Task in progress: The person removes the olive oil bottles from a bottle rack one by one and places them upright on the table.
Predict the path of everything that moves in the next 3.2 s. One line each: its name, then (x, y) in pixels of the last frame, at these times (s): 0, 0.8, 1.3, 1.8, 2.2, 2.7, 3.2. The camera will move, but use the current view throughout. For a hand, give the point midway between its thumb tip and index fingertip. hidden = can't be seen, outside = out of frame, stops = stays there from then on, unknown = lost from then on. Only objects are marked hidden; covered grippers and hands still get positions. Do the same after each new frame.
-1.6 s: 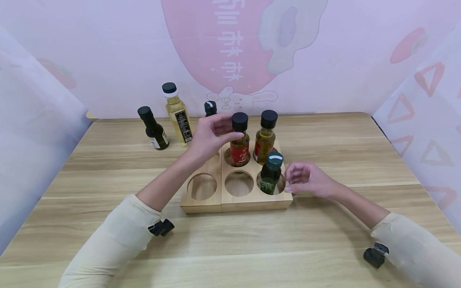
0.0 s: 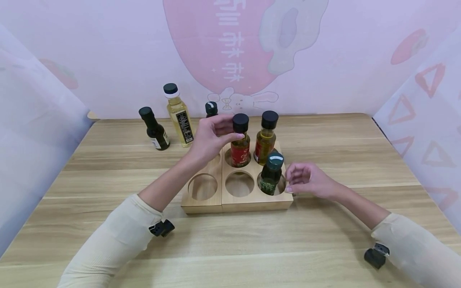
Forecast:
red-label olive oil bottle with black cap: (241, 142) (241, 142) (239, 139) (237, 136) (236, 136) (237, 134) (236, 130)
left hand: (234, 127) (235, 127) (233, 123) (229, 119) (229, 118) (229, 115) (229, 110)

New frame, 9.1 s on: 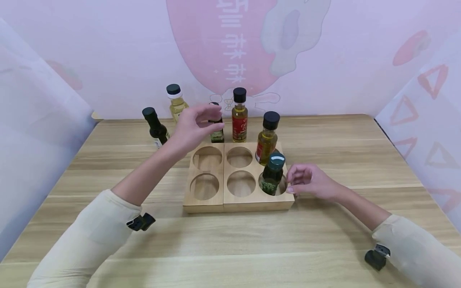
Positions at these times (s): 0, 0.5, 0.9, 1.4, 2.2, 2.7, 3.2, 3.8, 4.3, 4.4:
left hand: (215, 118) (199, 141) (196, 158) stops
right hand: (279, 187) (279, 187) (279, 187) (279, 186) (279, 186) (280, 186) (281, 187) (287, 167) (291, 142) (290, 138)

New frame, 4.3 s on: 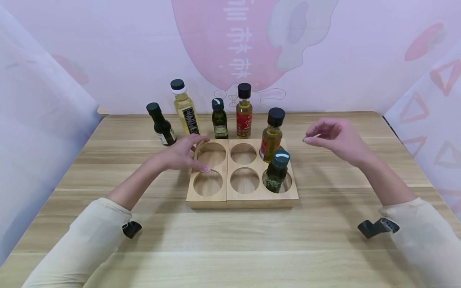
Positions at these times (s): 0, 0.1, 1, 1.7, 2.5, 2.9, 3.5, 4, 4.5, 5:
right hand: (296, 140) (295, 135) (276, 113) (264, 117) (264, 118) (264, 118) (265, 118) (265, 117) (265, 116) (270, 106)

